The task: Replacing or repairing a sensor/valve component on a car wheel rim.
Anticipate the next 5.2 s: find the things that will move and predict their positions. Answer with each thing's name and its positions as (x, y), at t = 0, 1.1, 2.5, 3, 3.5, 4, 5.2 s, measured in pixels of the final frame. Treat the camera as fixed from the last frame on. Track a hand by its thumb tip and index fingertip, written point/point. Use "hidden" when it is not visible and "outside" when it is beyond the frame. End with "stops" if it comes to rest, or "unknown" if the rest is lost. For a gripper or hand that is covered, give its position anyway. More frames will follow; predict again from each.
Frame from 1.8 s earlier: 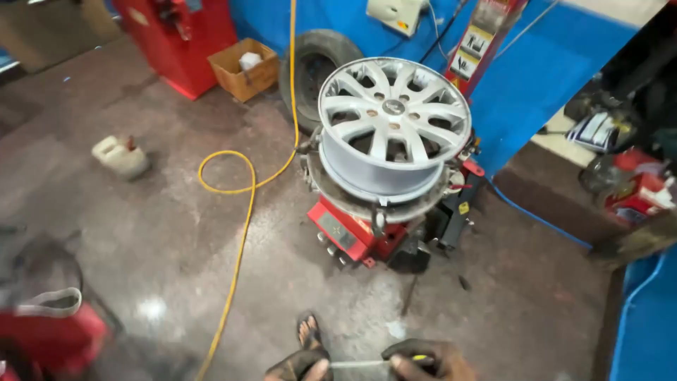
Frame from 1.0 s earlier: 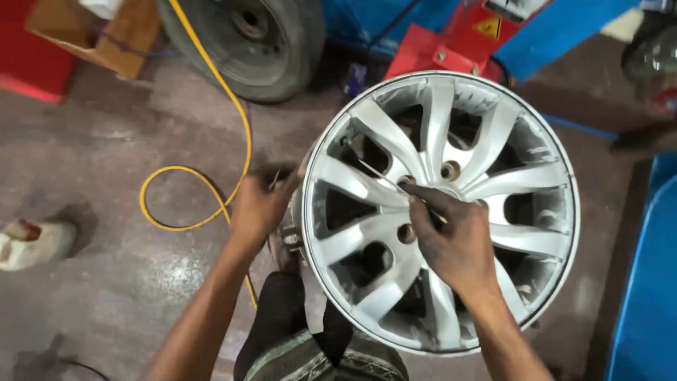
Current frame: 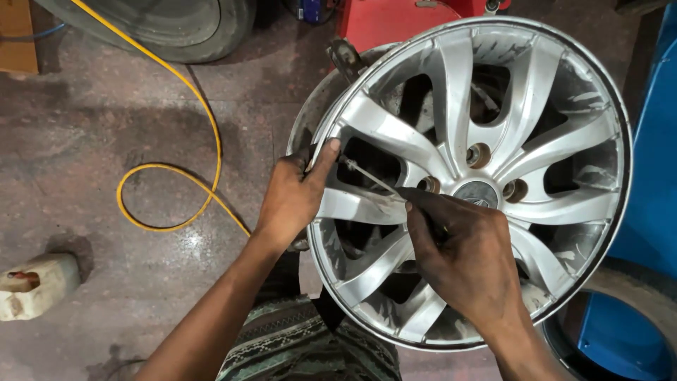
screwdriver with black and yellow handle: (408, 201) (390, 181) (378, 172) (382, 166) (388, 163) (393, 156) (475, 208)
left hand: (335, 143)/(326, 160) (336, 140)/(325, 162) (342, 137)/(326, 173) (342, 134)/(324, 170) (345, 132)/(328, 171) (353, 129)/(328, 171) (390, 132)/(343, 164)
right hand: (411, 214)/(406, 193) (395, 188)/(400, 204) (407, 190)/(394, 162) (432, 189)/(409, 161) (395, 165)/(391, 179) (440, 189)/(432, 165) (593, 224)/(520, 230)

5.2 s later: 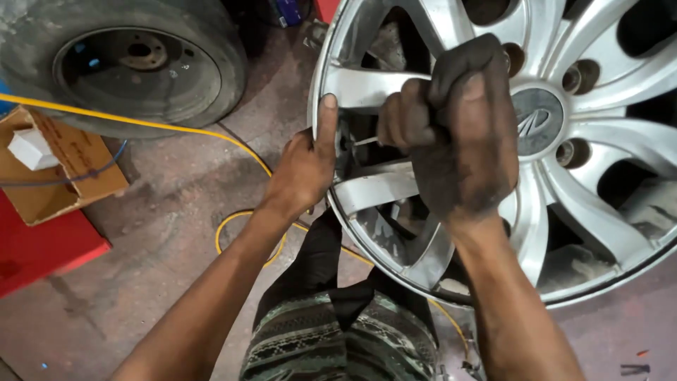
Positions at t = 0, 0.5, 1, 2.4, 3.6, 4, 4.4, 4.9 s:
screwdriver with black and yellow handle: (379, 139) (410, 149) (390, 143) (418, 137) (404, 129) (405, 130) (398, 128) (392, 116)
left hand: (326, 105)/(325, 153) (331, 105)/(327, 161) (328, 102)/(328, 157) (338, 104)/(330, 152) (340, 100)/(335, 131) (344, 100)/(328, 129) (339, 99)/(336, 141) (337, 94)/(331, 131)
right hand: (495, 84)/(447, 131) (552, 157)/(479, 174) (539, 120)/(484, 160) (444, 145)/(464, 160) (426, 141)/(420, 140) (460, 129)/(460, 132) (441, 131)/(431, 121) (409, 126)/(396, 118)

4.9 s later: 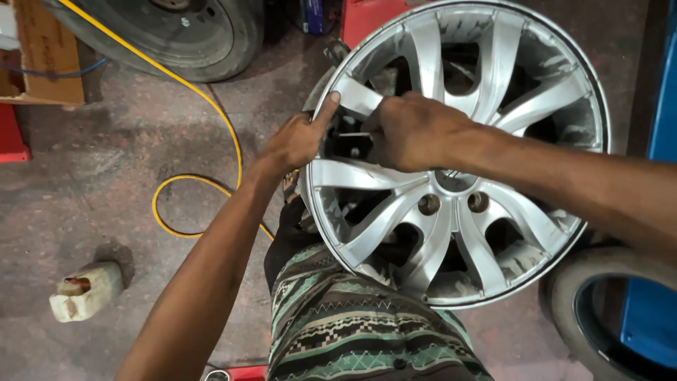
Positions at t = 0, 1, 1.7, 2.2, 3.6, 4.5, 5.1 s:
right hand: (376, 148)/(370, 138) (411, 149)/(376, 127) (387, 160)/(384, 149) (405, 161)/(403, 153) (386, 145)/(373, 135) (407, 149)/(387, 126) (426, 163)/(385, 124)

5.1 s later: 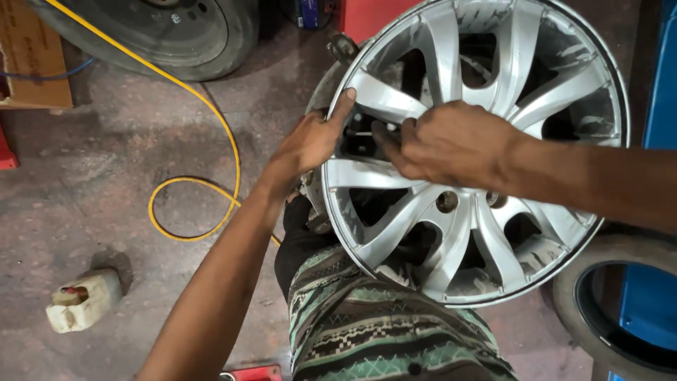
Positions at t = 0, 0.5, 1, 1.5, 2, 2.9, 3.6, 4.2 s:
screwdriver with black and yellow handle: (372, 133) (372, 135) (403, 176) (436, 221) (411, 214) (388, 191) (390, 153) (385, 157)
left hand: (350, 91)/(327, 121) (350, 91)/(328, 123) (352, 86)/(328, 117) (356, 85)/(329, 108) (367, 102)/(342, 129) (355, 101)/(350, 123) (359, 100)/(344, 135) (361, 99)/(345, 128)
right hand: (436, 163)/(393, 125) (423, 139)/(394, 114) (523, 154)/(507, 130) (441, 240)/(434, 211) (413, 228)/(413, 207) (396, 210)/(396, 199) (404, 159)/(392, 185) (399, 189)/(392, 188)

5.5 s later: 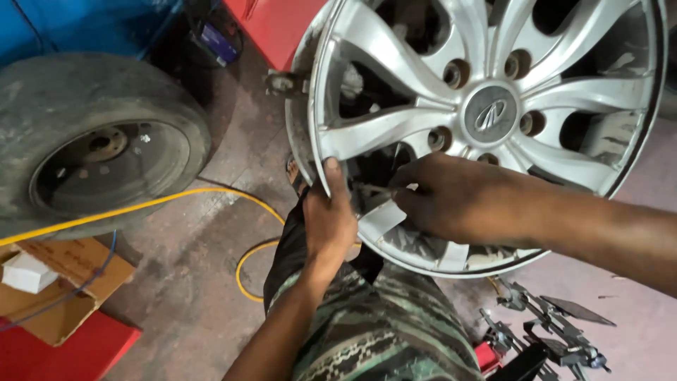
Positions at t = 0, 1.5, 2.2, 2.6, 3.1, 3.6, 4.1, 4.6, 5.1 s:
screwdriver with black and yellow handle: (397, 190) (384, 185) (464, 237) (481, 233) (451, 226) (420, 218) (403, 197) (396, 197) (394, 192)
left hand: (335, 162)/(343, 168) (316, 171)/(322, 170) (309, 204)/(318, 212) (333, 221)/(326, 196) (347, 218)/(347, 197) (347, 218)/(340, 197) (338, 208)/(341, 200) (333, 201)/(344, 203) (320, 194)/(333, 189)
right hand: (413, 205)/(405, 193) (448, 182)/(423, 171) (466, 245)/(453, 230) (477, 244)/(473, 223) (465, 244)/(458, 223) (436, 232)/(429, 224) (437, 206)/(452, 220) (406, 213)/(401, 199) (407, 204)/(402, 199)

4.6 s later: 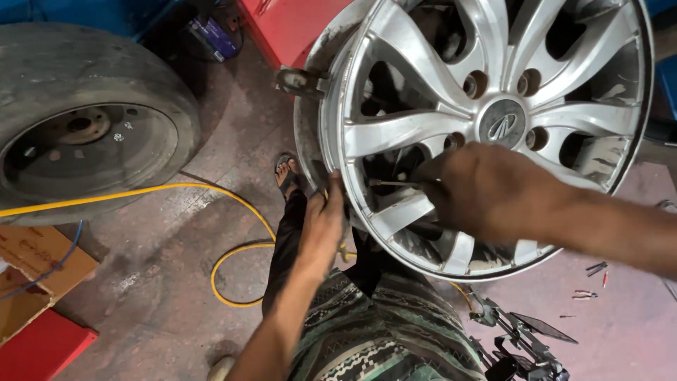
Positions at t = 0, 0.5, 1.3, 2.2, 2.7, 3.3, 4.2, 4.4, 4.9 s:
screwdriver with black and yellow handle: (417, 184) (409, 182) (411, 173) (410, 165) (417, 158) (414, 148) (483, 165) (484, 183) (471, 185)
left hand: (344, 188)/(351, 192) (340, 177)/(345, 177) (342, 170)/(349, 178) (348, 162)/(345, 166) (346, 159)/(345, 164) (348, 153)/(353, 162) (366, 150)/(350, 162) (373, 153)/(358, 156) (365, 158)/(357, 163)
right hand: (428, 199)/(419, 188) (424, 193)/(415, 190) (450, 176)/(449, 174) (453, 160)/(413, 150) (434, 167)/(425, 158) (477, 136)/(410, 144) (515, 164)/(475, 149) (473, 188)/(457, 178) (435, 190)/(442, 181)

